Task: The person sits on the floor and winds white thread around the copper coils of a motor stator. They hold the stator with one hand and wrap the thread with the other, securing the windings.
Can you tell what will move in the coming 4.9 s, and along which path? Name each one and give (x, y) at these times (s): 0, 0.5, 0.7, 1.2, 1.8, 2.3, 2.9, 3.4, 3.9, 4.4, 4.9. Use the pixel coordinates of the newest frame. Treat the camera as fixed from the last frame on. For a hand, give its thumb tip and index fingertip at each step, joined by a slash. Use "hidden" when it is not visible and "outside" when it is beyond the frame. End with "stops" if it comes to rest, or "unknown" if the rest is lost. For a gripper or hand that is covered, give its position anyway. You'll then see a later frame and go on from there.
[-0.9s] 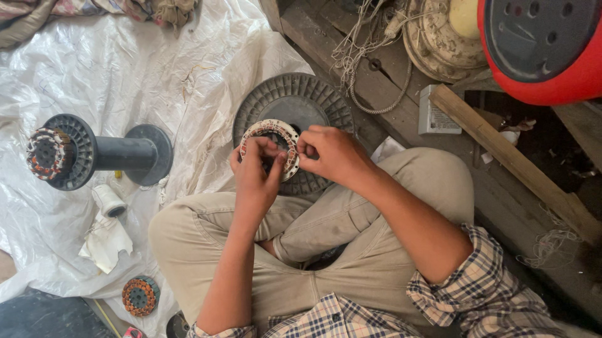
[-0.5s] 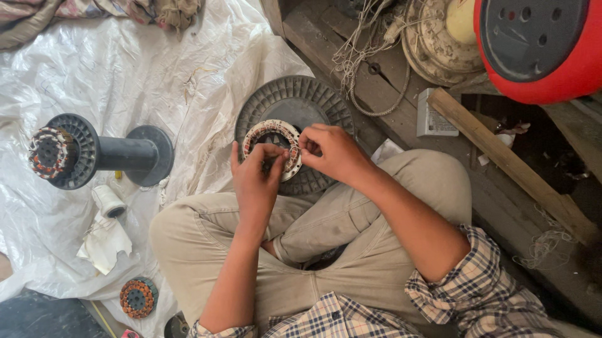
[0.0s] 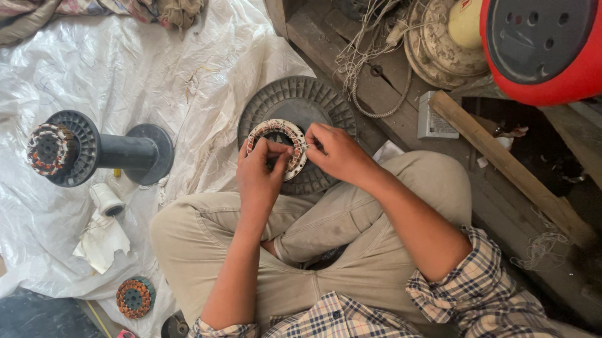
white binding thread: (303, 148) (301, 153) (297, 152) (298, 151) (302, 155) (286, 153) (280, 146) (280, 148) (279, 145) (284, 145) (299, 144)
left hand: (289, 150)/(282, 154) (281, 151)/(280, 153) (283, 153)/(280, 155) (287, 156)/(281, 149) (287, 156)/(282, 155) (280, 157)/(278, 158) (273, 150)/(272, 153) (273, 149)/(271, 153) (288, 153)/(273, 142) (306, 161)/(289, 147) (304, 164)/(292, 154)
right hand: (308, 147)/(314, 142) (312, 153)/(313, 147) (308, 160)/(308, 150) (310, 159)/(306, 141) (313, 164)/(310, 148) (299, 165)/(299, 157) (282, 159)/(288, 150) (280, 155)/(284, 145) (285, 148)/(290, 140) (290, 149)/(297, 145) (307, 129)/(304, 144)

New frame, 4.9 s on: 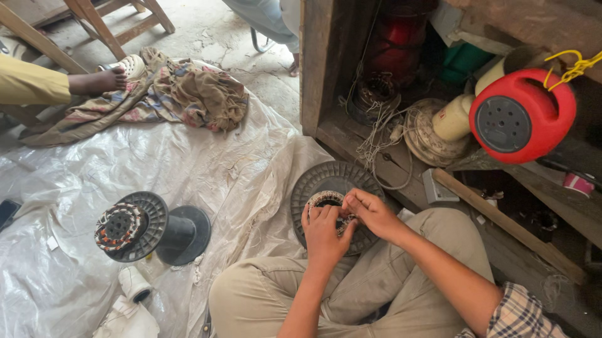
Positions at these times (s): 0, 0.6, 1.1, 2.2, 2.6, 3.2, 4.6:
ring-shaped motor stator with copper coils: (330, 214) (330, 221) (332, 220) (328, 220) (331, 215) (330, 211) (343, 213)
white binding thread: (344, 209) (356, 221) (357, 215) (336, 195) (339, 200) (341, 205) (349, 212)
left hand: (353, 223)/(344, 216) (352, 226)/(346, 225) (354, 230)/(347, 229) (346, 216)/(340, 215) (345, 209)/(339, 206) (337, 209)/(332, 205) (340, 204)/(339, 206)
right hand: (351, 198)/(347, 209) (363, 222)/(370, 230) (358, 194)/(366, 205) (341, 184)/(336, 190) (340, 198)/(337, 192) (346, 210)/(347, 206) (354, 218)/(356, 214)

